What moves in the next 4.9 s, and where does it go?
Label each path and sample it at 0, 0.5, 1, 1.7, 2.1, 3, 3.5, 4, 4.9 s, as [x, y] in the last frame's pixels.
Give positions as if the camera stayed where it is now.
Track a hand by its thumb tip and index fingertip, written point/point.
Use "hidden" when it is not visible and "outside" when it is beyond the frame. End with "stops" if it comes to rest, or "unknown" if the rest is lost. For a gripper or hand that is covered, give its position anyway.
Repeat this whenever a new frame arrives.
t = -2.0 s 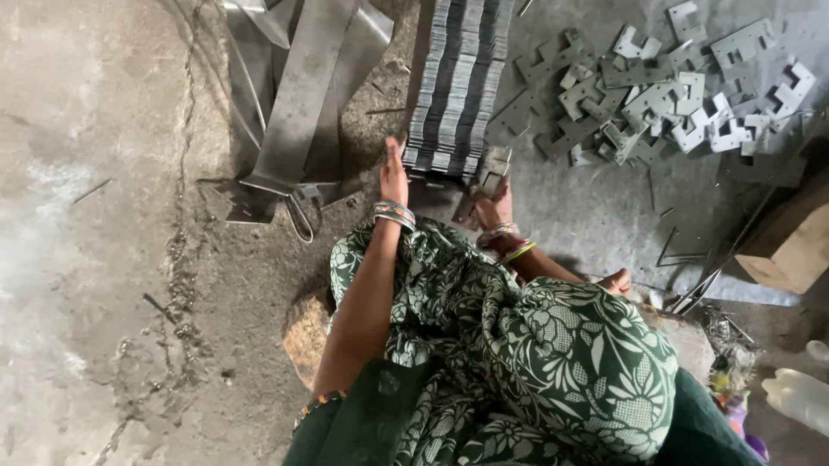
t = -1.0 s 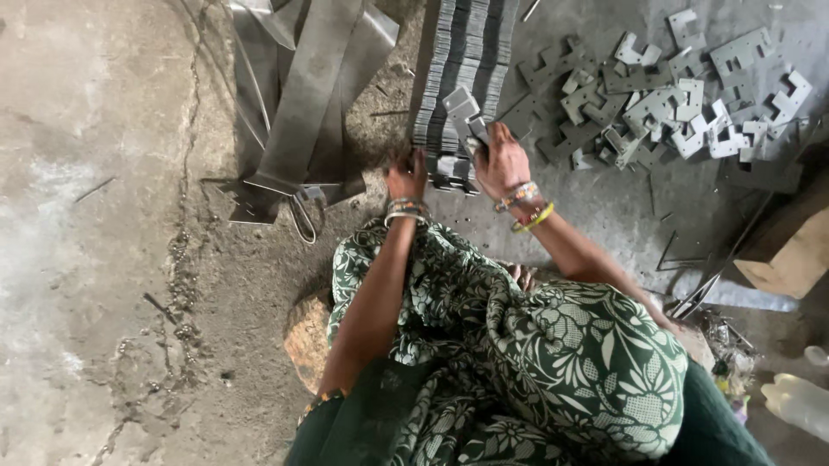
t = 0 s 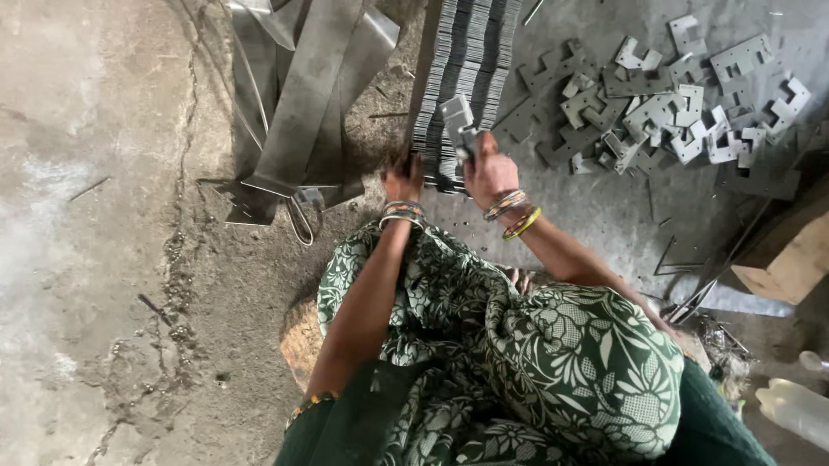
small dark metal block: [460, 126] [497, 168] [440, 161] [438, 162] [495, 180] [521, 200] [569, 209] [558, 214] [564, 201]
long flat metal strip with bent ends: [304, 91] [304, 91] [304, 91] [304, 91] [304, 91] [304, 91] [304, 91] [304, 91] [306, 63]
left hand: [419, 140]/[407, 125] [419, 135]/[412, 132] [409, 132]/[405, 118] [412, 140]/[403, 119] [418, 146]/[410, 121] [408, 144]/[384, 124] [443, 172]/[433, 150] [448, 164]/[435, 145] [285, 176]/[285, 162]
right hand: [461, 157]/[471, 136] [499, 178]/[516, 163] [454, 195]/[467, 180] [459, 189]/[469, 152] [492, 168]/[512, 160] [534, 213]/[540, 202] [556, 210]/[566, 199] [569, 226]/[567, 214] [570, 219]/[571, 204]

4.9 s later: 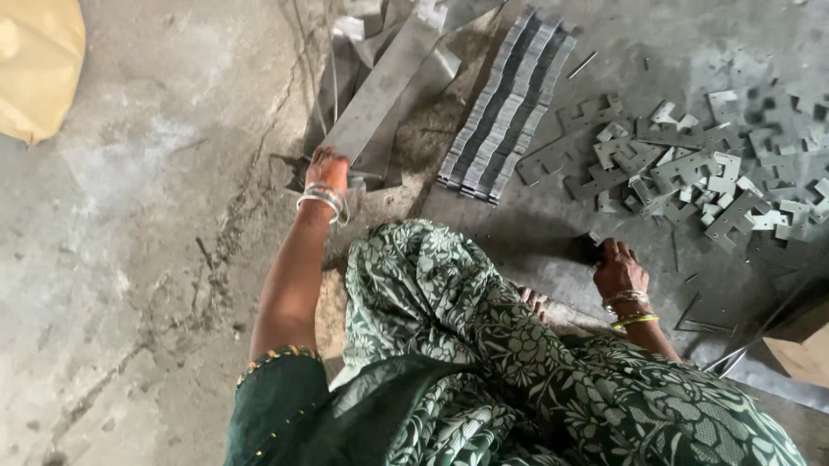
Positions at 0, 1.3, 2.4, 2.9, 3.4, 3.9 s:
small dark metal block: [596, 245] [595, 249] [512, 112] [609, 81] [568, 113] [571, 112]
long flat metal strip with bent ends: [385, 84] [507, 89] [519, 132] [518, 137] [520, 130] [521, 128]
left hand: [344, 167]/[348, 155] [461, 189]/[469, 185] [503, 247]/[490, 233] stops
right hand: [600, 263]/[603, 249] [603, 264]/[607, 248] [529, 116]/[516, 101] [599, 81]/[615, 61] [573, 128]/[579, 103] [573, 120]/[576, 87]

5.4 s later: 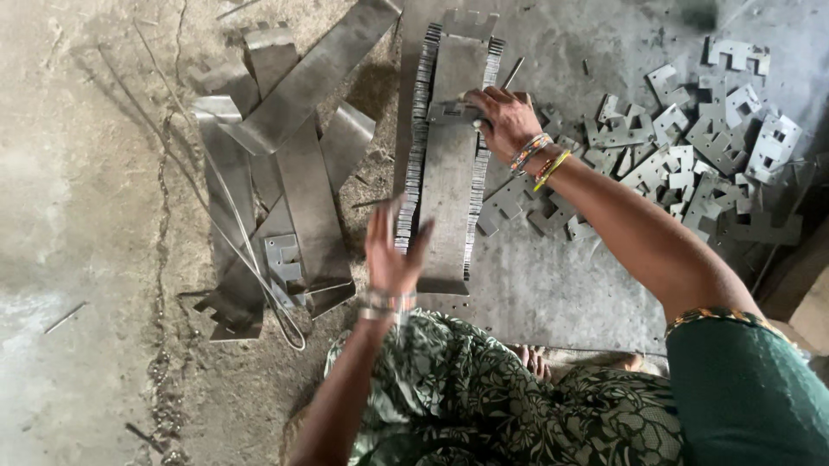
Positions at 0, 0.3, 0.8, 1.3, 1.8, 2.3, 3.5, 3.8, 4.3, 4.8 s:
small dark metal block: [460, 114] [450, 124] [452, 198] [481, 260] [510, 322] [493, 305] [509, 304] [504, 301] [500, 306] hidden
long hairpin-shaped wire: hidden hidden hidden hidden [757, 290] [757, 290] [636, 223] [606, 206] [712, 238] [736, 260]
E-shaped metal plate: [456, 106] [468, 105] [458, 87] [478, 38] stops
left hand: [434, 221]/[404, 195] [448, 125]/[436, 85] [471, 198]/[468, 181] [462, 310]/[449, 288] [530, 327]/[518, 316] [503, 308]/[500, 302] [521, 315]/[511, 304] [517, 313]/[509, 300] [511, 321]/[507, 305] [551, 271]/[562, 250]
right hand: [476, 126]/[462, 95] [472, 130]/[477, 82] [471, 93]/[469, 68] [512, 66]/[539, 12] [498, 243]/[492, 208] [605, 246]/[614, 229] [615, 240]/[632, 208] [634, 274]/[636, 253] [714, 304]/[718, 293] [633, 246]/[644, 222]

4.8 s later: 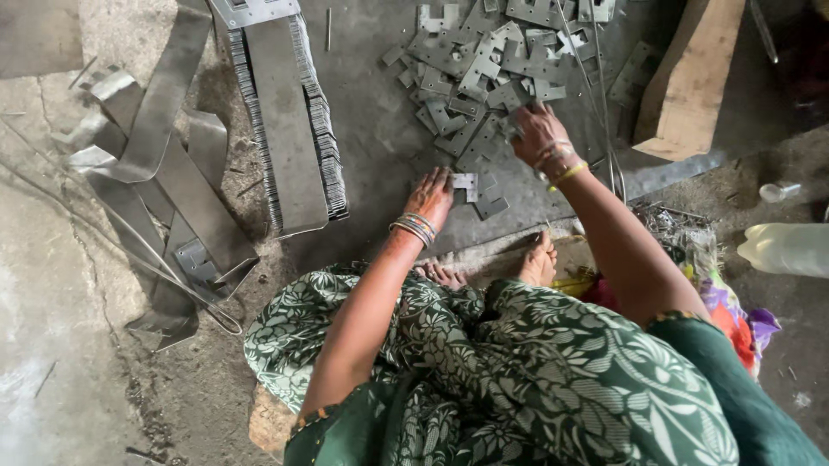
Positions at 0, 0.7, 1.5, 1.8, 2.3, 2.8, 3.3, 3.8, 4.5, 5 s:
small dark metal block: hidden hidden hidden hidden [502, 152] [494, 150] [468, 156] [500, 169] [489, 162] [481, 156]
bunch of notched metal plates: [456, 185] [441, 186] [429, 193] [425, 194] [420, 187] [435, 200] [424, 197] [404, 196] [393, 195] [410, 197]
left hand: [450, 188]/[454, 165] [447, 222]/[445, 205] [422, 186]/[419, 182] [426, 197]/[416, 183] [423, 190]/[408, 180] [424, 188]/[413, 180] [388, 181]/[414, 178] [371, 180]/[403, 173] [359, 186]/[389, 175] [405, 199]/[392, 163]
right hand: [511, 134]/[511, 107] [502, 134]/[512, 120] [487, 177]/[483, 148] [491, 180]/[489, 144] [485, 170]/[486, 149] [475, 169]/[479, 160] [467, 171]/[455, 155] [480, 177]/[487, 171] [441, 216]/[454, 186] [478, 170]/[475, 151]

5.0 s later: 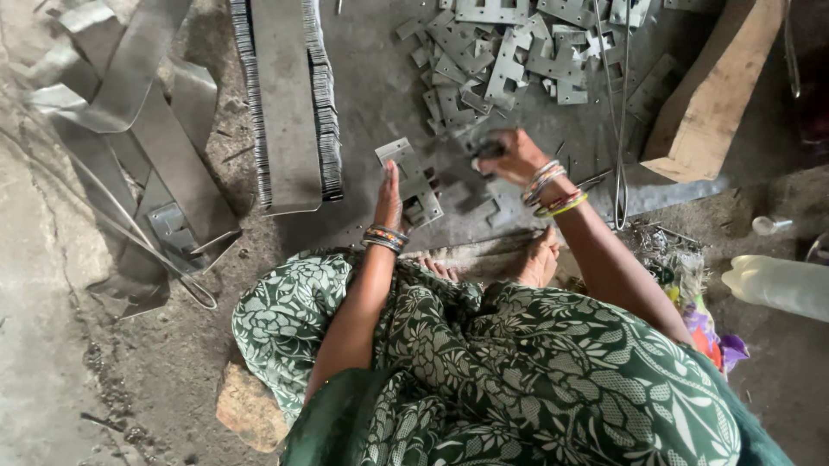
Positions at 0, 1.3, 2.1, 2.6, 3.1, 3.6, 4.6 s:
small dark metal block: [488, 150] hidden hidden hidden hidden [505, 149] hidden
bunch of notched metal plates: [411, 184] [414, 194] [421, 184] [421, 185] [420, 182] [432, 184] [427, 189]
left hand: [404, 184]/[395, 146] [397, 176]/[426, 184] [411, 185]/[417, 150] [410, 184]/[418, 145] [414, 165]/[428, 167] [421, 164]/[430, 161] [397, 165]/[431, 165]
right hand: [484, 165]/[484, 143] [457, 92]/[477, 46] [477, 147]/[480, 122] [464, 163]/[473, 129] [523, 151]/[538, 124] [500, 173]/[495, 152] [508, 133]/[531, 121]

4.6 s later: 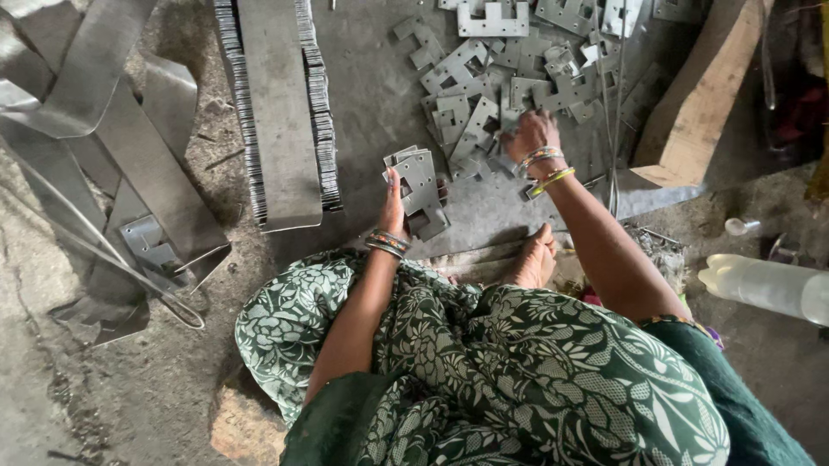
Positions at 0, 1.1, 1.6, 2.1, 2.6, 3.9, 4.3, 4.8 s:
small dark metal block: hidden hidden [501, 171] [501, 162] [550, 153] [528, 142] [514, 142] [497, 144]
left hand: [389, 167]/[421, 166] [441, 187]/[437, 183] [434, 170]/[437, 169] [400, 164]/[410, 162] [420, 173]/[435, 171] [409, 169]/[434, 173] [387, 172]/[416, 175] [384, 163]/[382, 156]
right hand: [499, 135]/[522, 123] [506, 176]/[526, 164] [488, 184]/[501, 169] [496, 180]/[496, 148] [535, 169]/[538, 147] [518, 164]/[514, 140] [449, 130]/[472, 96] [446, 168]/[466, 135]

